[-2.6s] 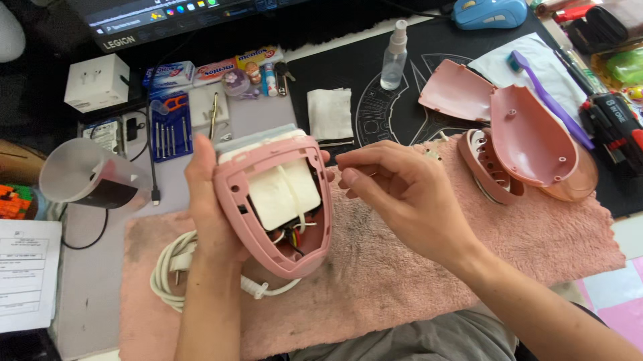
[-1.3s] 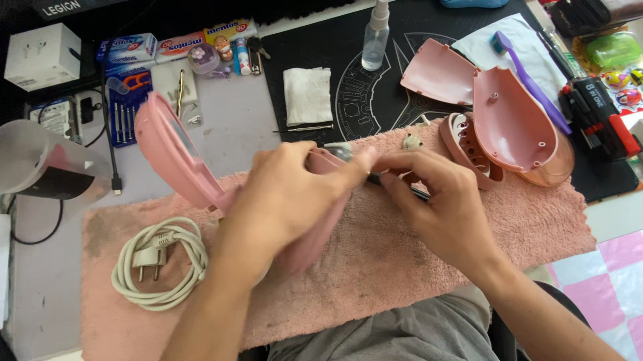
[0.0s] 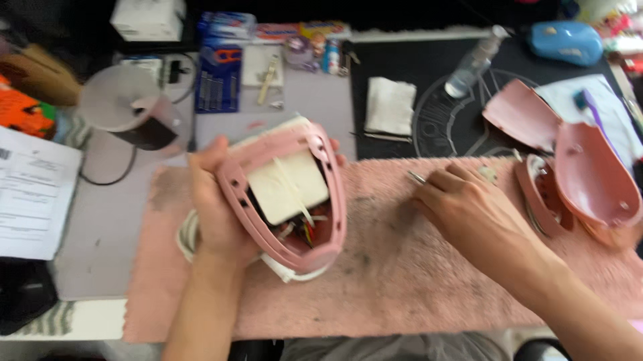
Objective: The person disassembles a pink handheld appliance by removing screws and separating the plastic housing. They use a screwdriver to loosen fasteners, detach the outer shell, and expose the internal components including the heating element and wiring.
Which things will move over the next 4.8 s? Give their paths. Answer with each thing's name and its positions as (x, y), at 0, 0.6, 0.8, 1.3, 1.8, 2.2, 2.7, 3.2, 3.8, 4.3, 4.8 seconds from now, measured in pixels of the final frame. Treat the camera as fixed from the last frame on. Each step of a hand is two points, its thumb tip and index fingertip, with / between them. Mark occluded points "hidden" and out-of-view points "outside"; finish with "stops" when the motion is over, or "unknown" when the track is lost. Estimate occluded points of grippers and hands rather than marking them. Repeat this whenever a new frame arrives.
pink handheld steam iron: (284, 199) (280, 208) (279, 209) (339, 198) (367, 200) (332, 188) (319, 190) (389, 233) (368, 217) (370, 220) (364, 223)
black-handled screwdriver: (426, 185) (443, 196) (450, 200) stops
left hand: (220, 142)/(286, 133) (225, 146)/(275, 151) (229, 143)/(277, 151) (318, 114)/(381, 163) (359, 109)/(399, 165) (257, 103)/(363, 145) (232, 121)/(344, 128) (417, 315)/(427, 179) (370, 238)/(394, 171) (373, 253)/(397, 176) (366, 264)/(389, 182)
right hand: (416, 206)/(424, 211) (264, 91)/(268, 88) (280, 84)/(274, 77) (383, 180)/(378, 139) (405, 183)/(406, 156) (411, 175)/(410, 152) (458, 229)/(454, 223) (423, 266)/(416, 251) (380, 270)/(389, 273) (388, 257)/(379, 262) (387, 262)/(386, 267)

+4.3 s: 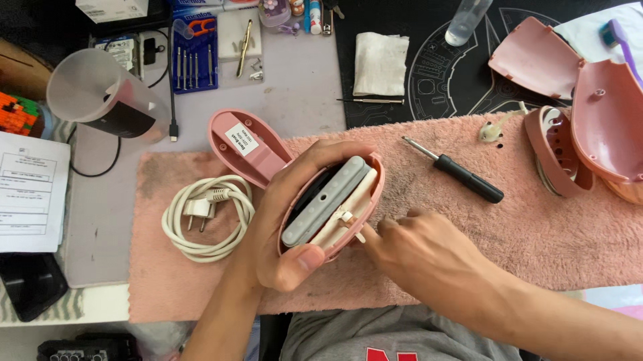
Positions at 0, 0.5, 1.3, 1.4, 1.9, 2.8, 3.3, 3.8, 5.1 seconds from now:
pink handheld steam iron: (330, 206) (327, 209) (319, 201) (318, 202) (314, 204) (320, 205) (320, 205) (299, 219) (325, 204)
left hand: (320, 248)/(368, 150) (320, 258)/(360, 158) (305, 250)/(358, 152) (300, 247)/(355, 149) (276, 243)/(351, 155) (266, 248)/(351, 156) (260, 252)/(347, 158) (262, 255)/(343, 162) (273, 260)/(332, 148)
right hand: (384, 233)/(374, 239) (384, 237)/(382, 243) (371, 257)/(358, 249) (372, 246)/(355, 241) (377, 230)/(327, 240) (392, 244)/(369, 245) (381, 247)/(381, 252) (345, 276)/(366, 248) (387, 249)/(378, 242)

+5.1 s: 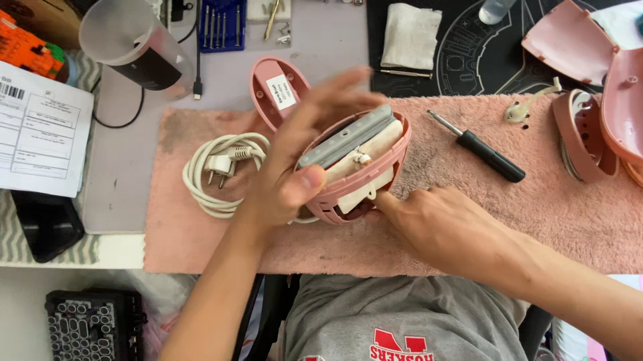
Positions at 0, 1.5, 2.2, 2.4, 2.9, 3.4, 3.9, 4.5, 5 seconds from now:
pink handheld steam iron: (352, 160) (334, 172) (339, 174) (335, 174) (336, 171) (331, 174) (342, 164) stops
thin silver precision screwdriver: (402, 72) (402, 72) (402, 72) (402, 72) (417, 89) (438, 111) (449, 241) (416, 243) (416, 243)
left hand: (319, 180)/(375, 90) (324, 252)/(344, 241) (329, 245)/(343, 242) (319, 245)/(338, 238) (346, 235)/(344, 228) (331, 242)/(348, 226) (350, 233)/(349, 243) (337, 235)/(349, 243) (334, 236)/(348, 239)
right hand: (403, 219)/(395, 212) (405, 232)/(388, 216) (410, 241)/(389, 210) (453, 198)/(445, 179) (418, 76)/(420, 79) (463, 121)/(453, 110) (444, 248)/(447, 245) (412, 245)/(436, 258) (416, 248)/(437, 263)

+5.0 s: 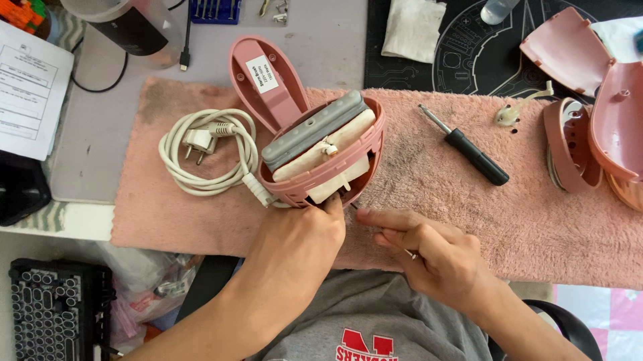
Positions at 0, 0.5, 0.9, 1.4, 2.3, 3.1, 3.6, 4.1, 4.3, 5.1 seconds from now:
pink handheld steam iron: (321, 148) (325, 148) (325, 146) (326, 147) (329, 146) (326, 150) (326, 150) (340, 145) (343, 141) (282, 51)
thin silver precision screwdriver: (388, 233) (382, 225) (385, 219) (394, 238) hidden (411, 175) (421, 180) stops
left hand: (309, 221)/(323, 225) (304, 217)/(320, 233) (306, 219)/(322, 232) (301, 218)/(318, 234) (310, 217)/(323, 228) (340, 236)/(322, 239) (292, 220)/(249, 86) (336, 169)/(355, 88) (338, 159)/(363, 82) outside
right hand: (388, 238)/(407, 255) (386, 228)/(382, 224) (380, 221)/(396, 231) (389, 235)/(389, 242) (368, 237)/(356, 217) (399, 195)/(406, 177) (377, 216)/(392, 210) (489, 110)/(481, 94) (511, 118)/(501, 94) (414, 191)/(407, 175)

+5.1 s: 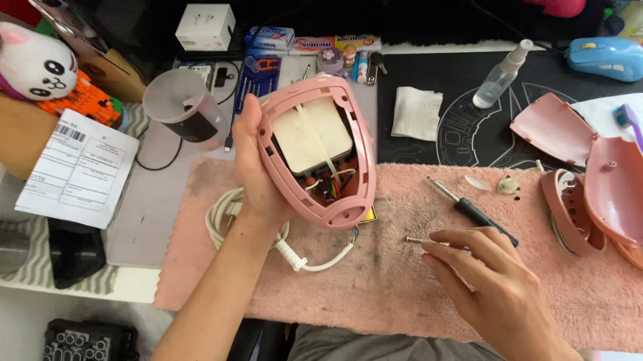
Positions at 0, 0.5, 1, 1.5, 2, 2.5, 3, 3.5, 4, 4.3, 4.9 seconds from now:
pink handheld steam iron: (318, 150) (332, 162) (337, 171) (340, 174) (347, 183) (346, 183) (348, 180) stops
black-handled screwdriver: (473, 213) (473, 213) (473, 213) (473, 213) (473, 213) (473, 213) (474, 216) (451, 256) (431, 238) (413, 236) (406, 240)
left hand: (251, 100)/(330, 90) (278, 116)/(351, 113) (286, 127)/(349, 122) (291, 134)/(341, 127) (305, 142)/(343, 135) (305, 143)/(337, 135) (305, 141)/(353, 136) (304, 132)/(336, 129) (306, 134)/(338, 131) (308, 134)/(351, 131) (304, 138)/(350, 134)
right hand: (431, 259)/(423, 245) (412, 236)/(413, 228) (365, 247)/(368, 220) (389, 243)/(366, 228) (401, 230)/(379, 221) (374, 240)/(369, 224) (464, 222)/(472, 197) (453, 264)/(441, 235) (430, 243)/(420, 225) (410, 244)/(404, 223) (405, 227)/(467, 277)

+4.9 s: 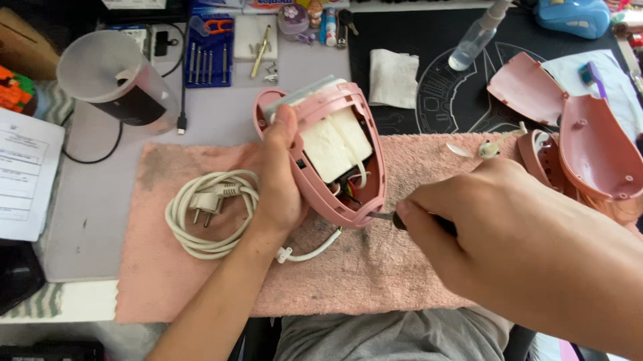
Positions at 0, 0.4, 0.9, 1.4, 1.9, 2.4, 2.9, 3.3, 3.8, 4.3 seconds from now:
pink handheld steam iron: (332, 152) (333, 151) (329, 152) (330, 149) (330, 150) (331, 150) (330, 148) (338, 145) (339, 150) (353, 149)
black-handled screwdriver: (404, 220) (405, 219) (398, 218) (398, 213) (419, 216) (431, 218) (459, 192) (478, 193) stops
left hand: (280, 111)/(332, 103) (282, 116)/(307, 101) (281, 108)/(321, 105) (275, 107)/(316, 106) (282, 105)/(330, 99) (291, 104)/(326, 98) (295, 104)/(339, 96) (289, 111)/(337, 95) (291, 137)/(322, 126) (361, 210)/(360, 105)
right hand: (404, 206)/(477, 254) (477, 229)/(388, 202) (433, 211)/(393, 175) (425, 226)/(403, 214) (409, 250)/(407, 189) (434, 248)/(420, 209) (442, 202)/(451, 182) (323, 233)/(389, 115) (347, 233)/(428, 99) (371, 231)/(446, 103)

